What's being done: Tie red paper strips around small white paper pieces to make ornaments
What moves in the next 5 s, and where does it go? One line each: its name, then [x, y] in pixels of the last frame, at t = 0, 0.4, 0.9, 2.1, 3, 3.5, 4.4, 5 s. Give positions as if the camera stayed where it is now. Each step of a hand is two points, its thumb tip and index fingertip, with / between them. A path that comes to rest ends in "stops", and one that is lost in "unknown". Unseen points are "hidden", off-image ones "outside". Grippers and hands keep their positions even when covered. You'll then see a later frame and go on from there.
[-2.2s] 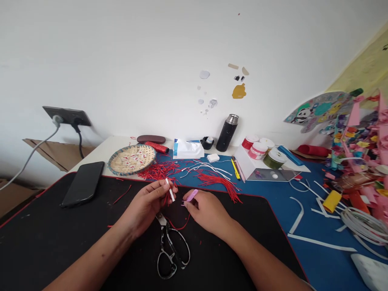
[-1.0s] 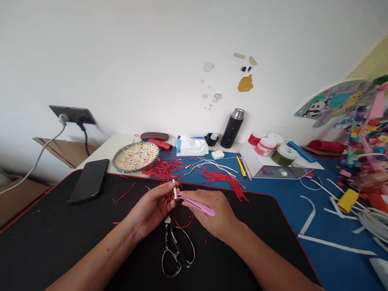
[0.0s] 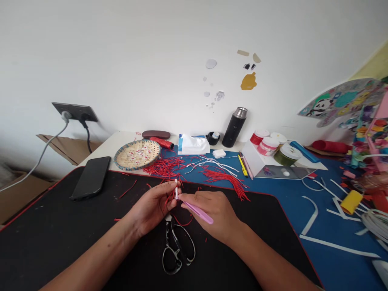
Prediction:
pink tweezers: [197, 211] [197, 211] [196, 204] [195, 193] [187, 200] [194, 212] [196, 222] [188, 209]
white paper piece with red strip: [176, 190] [177, 190] [178, 192] [182, 198] [177, 192] [174, 188] [177, 190] [171, 185]
left hand: [177, 185]/[180, 183] [177, 185]/[180, 184] [182, 189]/[182, 189] [190, 210]/[184, 200] [186, 204]/[181, 195] [179, 194]/[179, 186] [185, 199]/[181, 193] [178, 191]/[175, 182]
right hand: [184, 205]/[177, 199] [184, 206]/[177, 200] [183, 206]/[173, 206] [185, 201]/[194, 208] [188, 191]/[188, 194] [184, 198]/[183, 208] [182, 198]/[186, 214] [183, 204]/[177, 193]

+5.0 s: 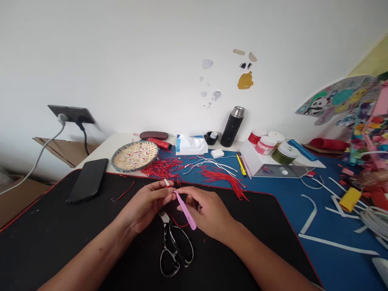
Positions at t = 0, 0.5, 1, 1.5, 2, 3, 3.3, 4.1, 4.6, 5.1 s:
pink tweezers: [186, 210] [190, 196] [194, 189] [188, 194] [184, 193] [192, 219] [191, 223] [195, 230] [198, 219] [197, 207]
white paper piece with red strip: [169, 186] [176, 192] [179, 198] [178, 198] [174, 194] [175, 198] [176, 199] [173, 201] [171, 194] [171, 190]
left hand: [176, 192]/[172, 183] [181, 197]/[179, 191] [185, 207]/[181, 202] [186, 209]/[181, 203] [181, 203]/[177, 198] [179, 195]/[178, 193] [179, 196]/[178, 194] [184, 206]/[179, 206] [181, 195]/[177, 198] [176, 188]/[176, 182]
right hand: [181, 206]/[174, 194] [185, 199]/[178, 201] [182, 197]/[187, 206] [183, 195]/[186, 208] [184, 199]/[181, 187] [180, 205]/[183, 217] [178, 207]/[181, 219] [176, 213]/[183, 224] [181, 201]/[184, 214] [188, 195]/[192, 199]

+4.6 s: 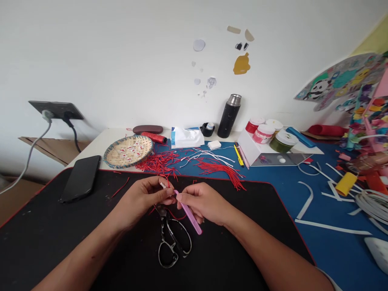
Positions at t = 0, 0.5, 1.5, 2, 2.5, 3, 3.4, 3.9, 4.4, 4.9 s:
pink tweezers: [190, 214] [191, 200] stops
white paper piece with red strip: [166, 188] [166, 185] [177, 191] [176, 189] [175, 192] [176, 189] [176, 191] [175, 191] [177, 194] [177, 197]
left hand: [176, 189]/[172, 192] [170, 182]/[171, 176] [182, 198]/[178, 195] [181, 192]/[177, 196] [179, 195]/[176, 201] [180, 190]/[175, 196] [180, 193]/[176, 198] [178, 194]/[175, 199] [178, 195]/[175, 202] [177, 197]/[175, 203]
right hand: [177, 195]/[180, 208] [185, 189]/[188, 192] [182, 189]/[181, 193] [181, 191]/[180, 196] [179, 194]/[178, 200] [180, 191]/[182, 194] [180, 194]/[181, 198] [179, 196]/[179, 200] [179, 200]/[179, 205] [179, 202]/[180, 206]

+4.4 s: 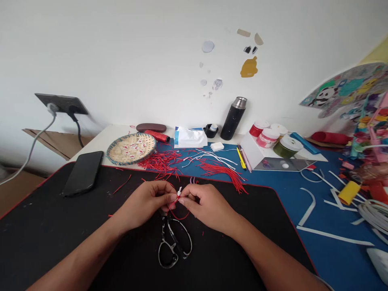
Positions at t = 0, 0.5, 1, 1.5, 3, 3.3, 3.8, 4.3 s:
white paper piece with red strip: [179, 194] [179, 197] [178, 188] [182, 191] [178, 186] [178, 184] [176, 186] [179, 195]
left hand: [180, 195]/[177, 202] [180, 197]/[177, 202] [181, 192]/[178, 193] [182, 191]/[179, 197] [178, 184]/[172, 194] [176, 181]/[172, 192] [174, 183]/[174, 191] [179, 189]/[179, 197]
right hand: [182, 200]/[181, 205] [181, 202]/[181, 206] [180, 196]/[180, 198] [181, 191]/[181, 192] [186, 183]/[181, 195] [186, 182]/[181, 190] [199, 169]/[194, 174] [182, 189]/[182, 194]

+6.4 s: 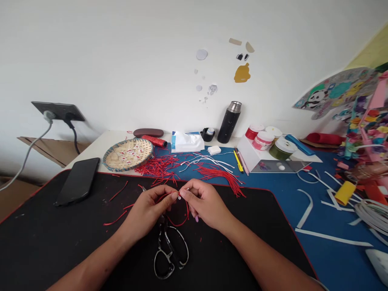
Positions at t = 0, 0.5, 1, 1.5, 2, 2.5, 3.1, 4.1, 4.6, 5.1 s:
left hand: [182, 195]/[180, 200] [179, 191]/[176, 197] [178, 192]/[176, 197] [186, 201]/[183, 207] [180, 192]/[177, 200] [180, 193]/[179, 199] [183, 197]/[180, 198] [182, 197]/[180, 192] stops

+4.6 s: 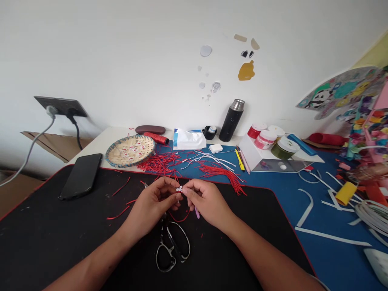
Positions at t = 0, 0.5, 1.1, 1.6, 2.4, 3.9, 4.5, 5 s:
left hand: [184, 194]/[180, 189] [186, 193]/[180, 190] [185, 194]/[181, 191] [187, 195]/[181, 192] [186, 194]/[177, 190] [186, 198]/[181, 196] [185, 195]/[180, 192] [185, 197]/[183, 198]

